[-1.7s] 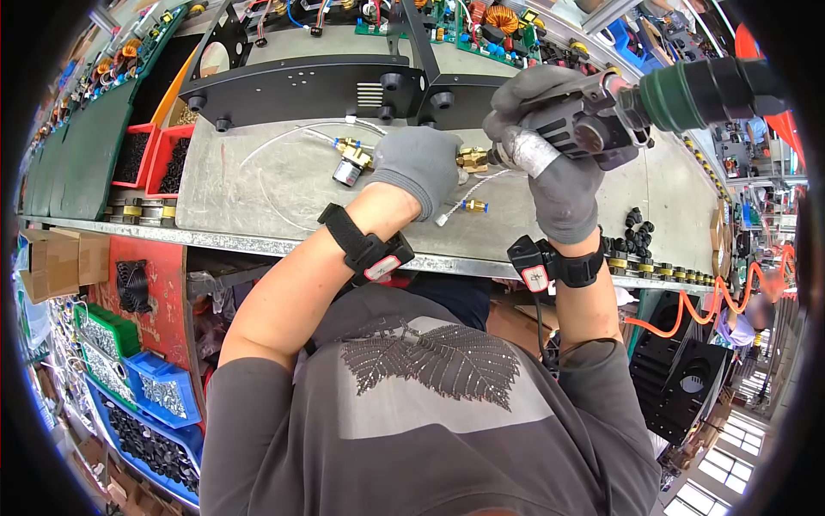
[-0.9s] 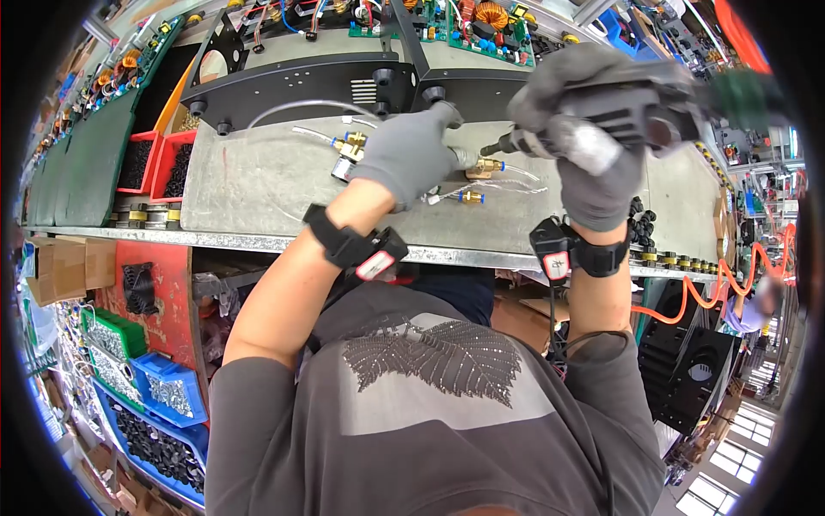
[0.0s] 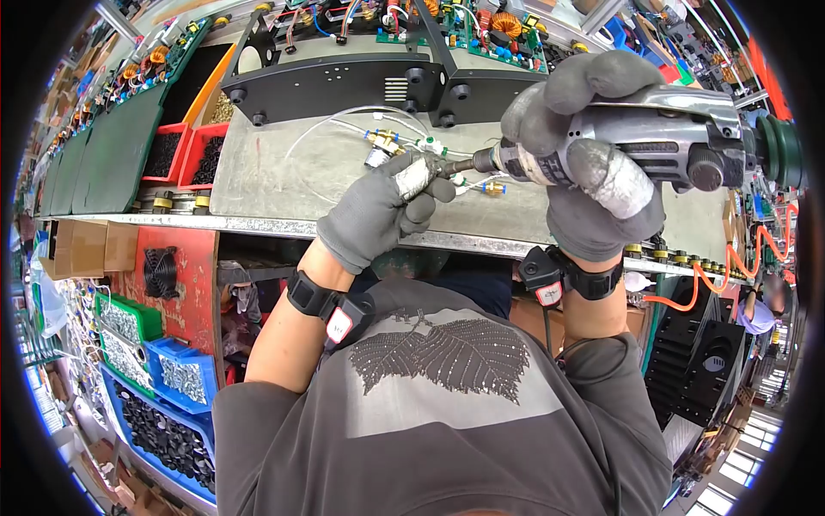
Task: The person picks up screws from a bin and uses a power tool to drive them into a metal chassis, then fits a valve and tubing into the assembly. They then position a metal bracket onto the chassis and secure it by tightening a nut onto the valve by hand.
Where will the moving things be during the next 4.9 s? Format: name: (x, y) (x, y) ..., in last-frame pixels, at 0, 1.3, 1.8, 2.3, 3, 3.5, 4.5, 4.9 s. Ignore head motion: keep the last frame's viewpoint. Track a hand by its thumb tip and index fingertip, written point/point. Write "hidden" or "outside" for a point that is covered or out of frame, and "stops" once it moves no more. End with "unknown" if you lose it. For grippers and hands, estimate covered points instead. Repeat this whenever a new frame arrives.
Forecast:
grey pneumatic driver with green end: (638, 144) (581, 88) (481, 68) (427, 66) (397, 81) (475, 101) (560, 110) (567, 113)
brass solenoid valve with tubing: (383, 143) (386, 144) (381, 169) (386, 167) (392, 166) (384, 173) (386, 135) (386, 135)
left hand: (423, 164)/(445, 160) (385, 157)/(368, 131) (400, 193)/(364, 158) (400, 190)/(366, 160) (395, 187)/(372, 148) (355, 171)/(354, 145) (365, 144)/(393, 165) (399, 134)/(428, 163)
right hand: (589, 174)/(604, 59) (509, 114)/(513, 30) (400, 110)/(397, 47) (365, 107)/(360, 64) (381, 104)/(363, 46) (504, 123)/(467, 19) (484, 164)/(486, 22) (479, 148)/(488, 41)

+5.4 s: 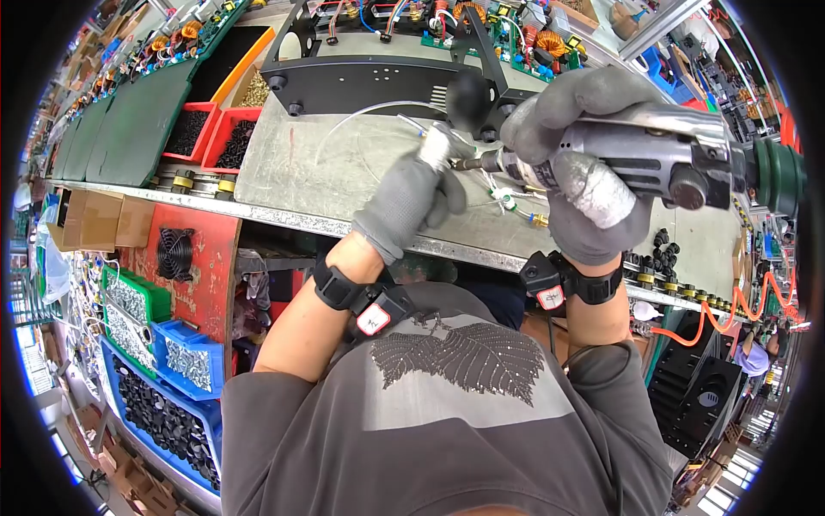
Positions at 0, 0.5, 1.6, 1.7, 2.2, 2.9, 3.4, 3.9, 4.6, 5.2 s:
grey pneumatic driver with green end: (638, 157) (581, 98) (568, 133) (565, 133) (554, 126) (675, 201) (656, 234) (552, 279) (592, 272) (616, 299)
red pneumatic screwdriver: hidden hidden hidden hidden hidden hidden hidden (676, 354) (644, 335) (704, 445)
left hand: (449, 147)/(459, 160) (443, 176)/(430, 132) (432, 183)/(427, 167) (433, 182)/(427, 165) (438, 181)/(426, 168) (479, 201)/(478, 164) (456, 182)/(454, 157) (661, 315)/(649, 310) (684, 282)/(668, 283) (691, 315)/(688, 313)
right hand: (566, 168)/(585, 76) (499, 96)/(504, 44) (454, 138)/(452, 89) (453, 138)/(453, 88) (452, 150)/(455, 110) (670, 198)/(683, 183) (675, 253)/(687, 232) (582, 332)/(603, 298) (608, 322)/(619, 324) (695, 449)/(710, 435)

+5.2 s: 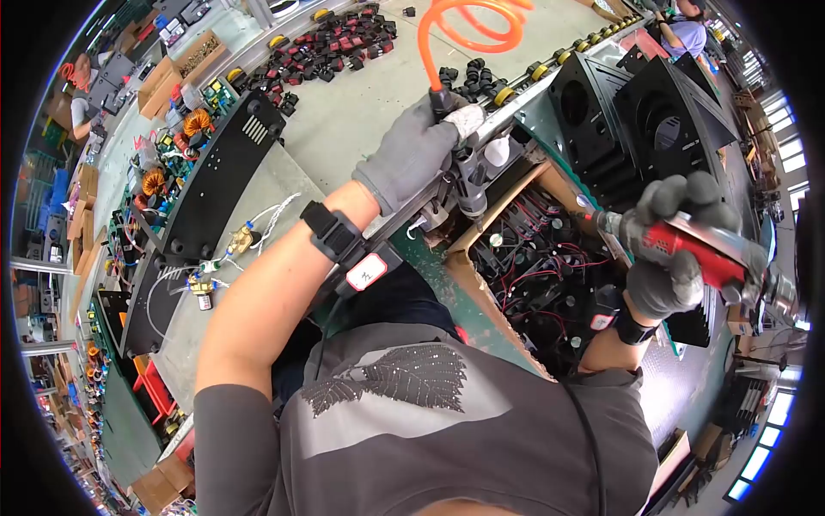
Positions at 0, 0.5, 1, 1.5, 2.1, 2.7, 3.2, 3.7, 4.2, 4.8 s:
grey pneumatic driver with green end: (464, 174) (516, 153) (475, 187) hidden hidden (487, 193) stops
red pneumatic screwdriver: (690, 252) (678, 251) (440, 440) (236, 249) (194, 217) (238, 153) (261, 183) (266, 195) (147, 312) (149, 352)
brass solenoid valve with tubing: (242, 239) (242, 239) (242, 239) (242, 239) (247, 230) (218, 127) (170, 214) hidden hidden hidden
brass solenoid valve with tubing: (201, 286) (201, 286) (201, 286) (201, 286) (201, 286) (201, 286) (207, 284) (113, 320) (140, 274) (132, 262)
left hand: (467, 121)/(474, 119) (517, 177)/(503, 155) (394, 238)/(387, 208) (171, 465)/(164, 449) (243, 253)/(232, 229) (206, 134)/(204, 117) (197, 289)/(201, 266) (115, 317)/(104, 297) (135, 260)/(131, 245) (141, 346)/(139, 336)
right hand: (685, 262)/(698, 203) (703, 272)/(713, 175) outside (266, 235)/(256, 207) (244, 209)/(240, 179) (265, 158)/(284, 123) (310, 173)/(292, 140) (320, 170)/(303, 165) (213, 287)/(235, 296) (202, 331)/(219, 329)

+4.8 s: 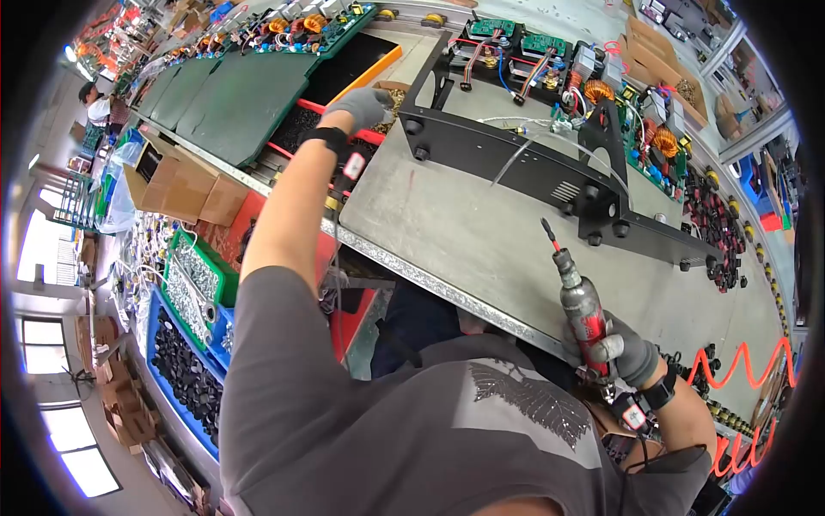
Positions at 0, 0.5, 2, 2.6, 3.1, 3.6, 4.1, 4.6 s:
red pneumatic screwdriver: (586, 322) (590, 324) (596, 335) (589, 366) (620, 368) (668, 390) (693, 390) (710, 346)
brass solenoid valve with tubing: (639, 203) (639, 203) (639, 203) (639, 203) (639, 203) (639, 203) (639, 203) (651, 243)
black metal chassis: (651, 237) (651, 237) (651, 237) (651, 237) (651, 237) (671, 247) (660, 294) (660, 294)
small brass screw: hidden hidden hidden hidden hidden (709, 292) (737, 314) (752, 262)
left hand: (383, 114)/(390, 103) (389, 112)/(394, 104) (448, 204)/(448, 194) (576, 253)/(588, 244) (642, 260)/(645, 247) (685, 258)/(698, 228) (696, 243)/(682, 228) (659, 257)/(656, 225)
right hand: (596, 357)/(574, 341) (587, 368)/(588, 330) (594, 366)/(605, 339) (574, 407)/(576, 379) (608, 404)/(604, 375) (653, 421)/(650, 390) (673, 419)/(676, 397) (698, 368)/(695, 347)

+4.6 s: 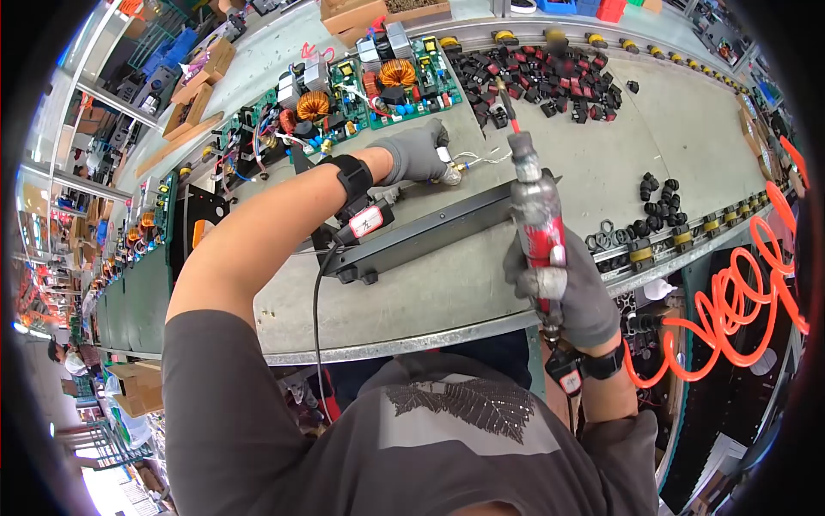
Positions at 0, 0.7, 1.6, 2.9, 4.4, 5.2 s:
red pneumatic screwdriver: (540, 232) (526, 205) (534, 229) (517, 330) stops
brass solenoid valve with tubing: (451, 170) (454, 181) (443, 195) (433, 196) stops
small brass screw: (500, 84) hidden hidden (471, 244) stops
left hand: (456, 179)/(443, 150) (468, 198)/(459, 188) (459, 198)/(454, 185) (455, 187)/(450, 183) stops
right hand: (529, 278)/(522, 249) (515, 248)/(503, 219) (520, 274)/(512, 250) (511, 370)/(506, 352) (505, 376)/(505, 355) (502, 379)/(502, 361)

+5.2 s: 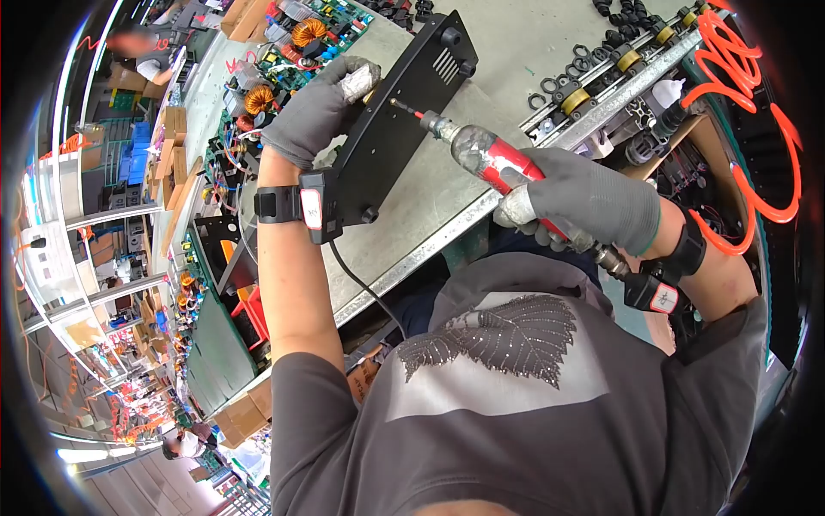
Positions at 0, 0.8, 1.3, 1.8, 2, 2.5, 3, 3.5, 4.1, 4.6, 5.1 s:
red pneumatic screwdriver: (500, 165) (435, 266) (436, 269) (498, 244) (507, 239) (513, 217) (512, 164) (497, 157) (563, 185) (554, 177) (545, 218)
brass solenoid valve with tubing: (367, 90) (365, 77) (365, 77) (365, 77) (365, 77) (365, 77) (356, 79) (366, 82) (386, 44) (404, 14) (424, 90)
black metal chassis: (393, 126) (389, 118) (389, 118) (389, 118) (389, 118) (389, 118) (389, 119) (393, 115) (468, 62) (439, 57) (388, 97)
small brass screw: hidden hidden hidden hidden hidden (395, 161) (382, 92) (380, 91) (442, 64) hidden hidden
left hand: (372, 71)/(379, 78) (297, 304)/(287, 295) (319, 271)/(327, 255) (367, 204)/(396, 201) (378, 197)/(404, 198) (378, 154)/(407, 147) (340, 66)/(327, 63) (359, 69)/(360, 73) (418, 25)/(407, 23) (386, 17)/(386, 13) (421, 95)/(396, 72)
right hand: (507, 218)/(511, 207) (461, 313)/(453, 275) (458, 323)/(457, 292) (519, 296)/(506, 261) (528, 291)/(514, 259) (525, 269)/(520, 245) (517, 215)/(527, 199) (501, 211)/(512, 195) (574, 231)/(552, 205) (553, 228)/(559, 197) (557, 270)/(542, 230)

